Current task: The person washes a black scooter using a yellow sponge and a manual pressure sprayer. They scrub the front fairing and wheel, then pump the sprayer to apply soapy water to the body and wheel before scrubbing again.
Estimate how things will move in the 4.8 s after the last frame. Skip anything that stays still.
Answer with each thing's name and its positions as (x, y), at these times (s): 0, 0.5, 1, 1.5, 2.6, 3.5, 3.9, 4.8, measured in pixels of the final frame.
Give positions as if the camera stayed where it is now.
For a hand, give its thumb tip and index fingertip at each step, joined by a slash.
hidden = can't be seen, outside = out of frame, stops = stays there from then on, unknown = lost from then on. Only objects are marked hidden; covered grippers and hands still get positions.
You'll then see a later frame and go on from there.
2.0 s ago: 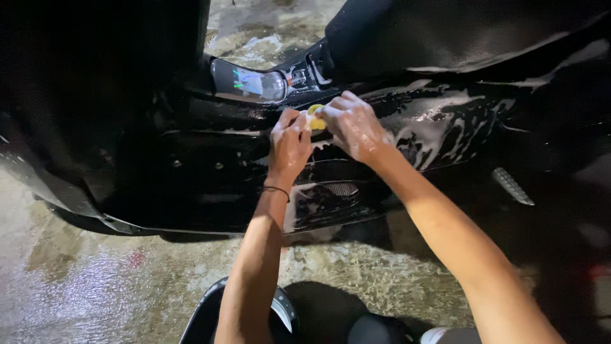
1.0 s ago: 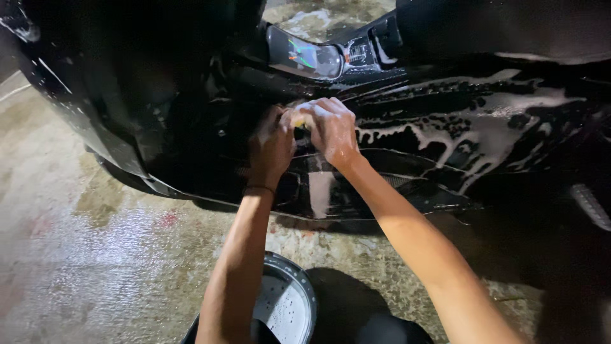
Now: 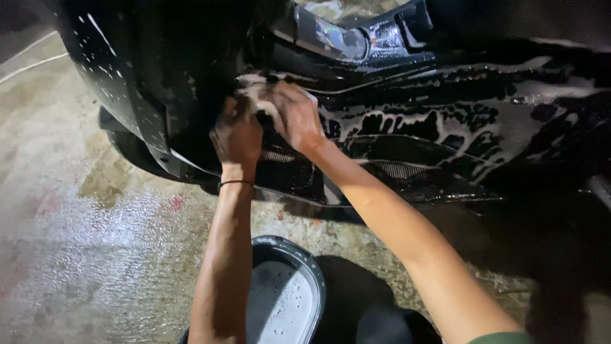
yellow sponge: (256, 97) (233, 118) (244, 133) (258, 167) (272, 294) stops
left hand: (245, 110)/(247, 100) (231, 134)/(219, 130) (225, 137)/(220, 139) (231, 171)/(234, 165) (257, 322)/(251, 293) (253, 291)/(244, 264) (262, 290)/(259, 261) outside
right hand: (268, 108)/(262, 98) (241, 127)/(234, 118) (247, 141)/(234, 124) (269, 173)/(255, 162) (282, 313)/(259, 291) (282, 286)/(267, 266) (308, 281)/(311, 259) outside

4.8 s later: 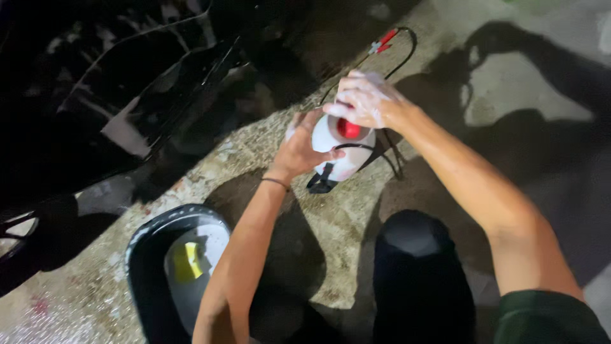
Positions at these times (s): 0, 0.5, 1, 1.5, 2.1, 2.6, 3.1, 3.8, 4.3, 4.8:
left hand: (343, 155)/(324, 110) (344, 135)/(334, 119) (347, 137)/(338, 120) (351, 139)/(335, 114) (356, 141)/(341, 116) (358, 133)/(346, 114) (355, 133)/(334, 114) (357, 136)/(336, 107) (351, 124)/(335, 91) (350, 132)/(333, 107)
right hand: (330, 113)/(348, 109) (326, 123)/(340, 105) (335, 56)/(365, 59) (312, 52)/(343, 57) (319, 110)/(336, 107) (318, 112)/(337, 116) (324, 51)/(344, 50) (323, 106)/(320, 104) (316, 104)/(330, 102) (319, 75)/(347, 76)

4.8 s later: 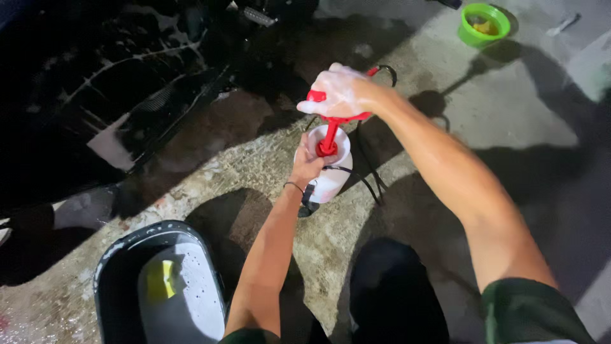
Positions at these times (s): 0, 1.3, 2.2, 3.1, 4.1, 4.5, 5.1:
white pressure sprayer with red pump handle: (327, 164) (322, 166) (343, 162) (329, 173) (334, 167) (333, 166) (352, 165)
left hand: (335, 160)/(320, 135) (344, 162)/(334, 133) (340, 161)/(326, 129) (335, 163)/(330, 134) (336, 163)/(324, 134) (337, 160)/(326, 130) (340, 145)/(308, 106)
right hand: (301, 108)/(330, 109) (303, 140)/(325, 142) (309, 85)/(339, 88) (304, 140)/(319, 143) (299, 103)/(322, 104) (306, 120)/(326, 123) (367, 101)/(358, 119)

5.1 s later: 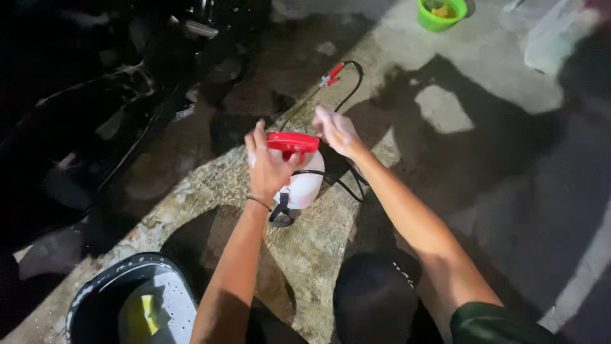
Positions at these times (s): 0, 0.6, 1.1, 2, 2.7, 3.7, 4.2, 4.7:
brass spray wand with red grip: (326, 80) (326, 80) (326, 80) (324, 104) (273, 95) (306, 45) (316, 69) (316, 101)
left hand: (299, 154)/(261, 120) (366, 156)/(364, 153) (386, 91)/(389, 107) (365, 81)/(375, 86) (334, 80)/(345, 85) (346, 85)/(350, 90) (308, 80)/(304, 93) (311, 65)/(324, 70)
right hand: (321, 107)/(316, 125) (367, 171)/(364, 163) (374, 161)/(361, 154) (373, 123)/(359, 130) (356, 132)/(340, 160) (376, 64)/(346, 70) (334, 79)/(340, 106) (323, 112)/(328, 143)

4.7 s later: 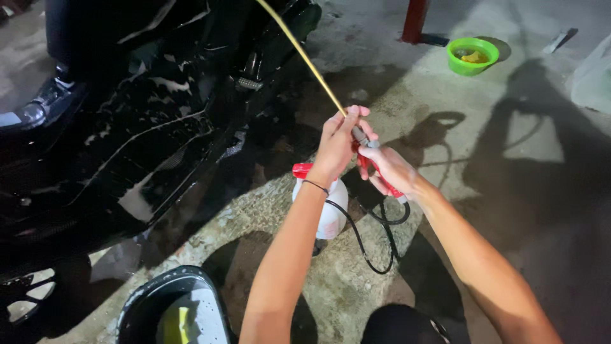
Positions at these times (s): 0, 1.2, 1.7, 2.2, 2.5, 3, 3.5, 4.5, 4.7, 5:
brass spray wand with red grip: (364, 140) (363, 149) (384, 124) (413, 92) (415, 83) (458, 65) (451, 107) (464, 142) (425, 147) (433, 148)
left hand: (353, 109)/(365, 113) (350, 105)/(371, 107) (369, 112)/(380, 105) (395, 81)/(410, 75) (396, 71)/(411, 65) (428, 60)/(443, 50) (419, 102)/(428, 89) (320, 65)/(335, 65) (274, 55)/(293, 54) (288, 47)/(299, 50)
right hand: (361, 148)/(365, 175) (365, 161)/(379, 192) (392, 130)/(388, 175) (422, 96)/(412, 148) (423, 89)/(416, 141) (465, 74)/(461, 126) (464, 115)/(475, 151) (485, 157)/(484, 182) (495, 161)/(496, 187) (501, 162)/(500, 187)

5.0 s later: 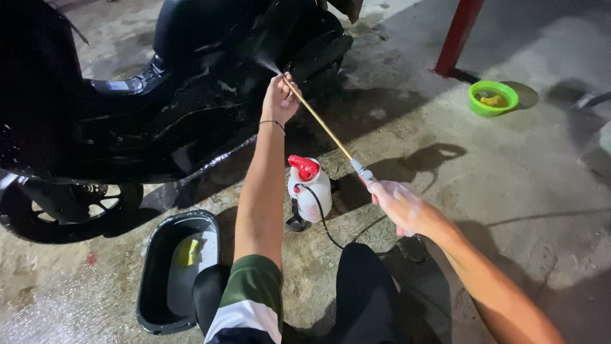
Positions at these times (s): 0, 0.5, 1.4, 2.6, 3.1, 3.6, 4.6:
brass spray wand with red grip: (359, 168) (358, 170) (327, 188) (294, 226) (282, 236) (267, 245) (290, 230)
left hand: (281, 73)/(288, 77) (274, 73)/(281, 77) (254, 137)/(260, 133) (230, 196)/(231, 181) (218, 213)/(220, 196) (202, 219)/(203, 202) (232, 202)/(234, 186)
right hand: (374, 184)/(382, 204) (373, 186)/(382, 206) (349, 202)/(353, 215) (318, 244)/(308, 238) (306, 252)/(304, 250) (292, 264)/(286, 259) (307, 242)/(313, 249)

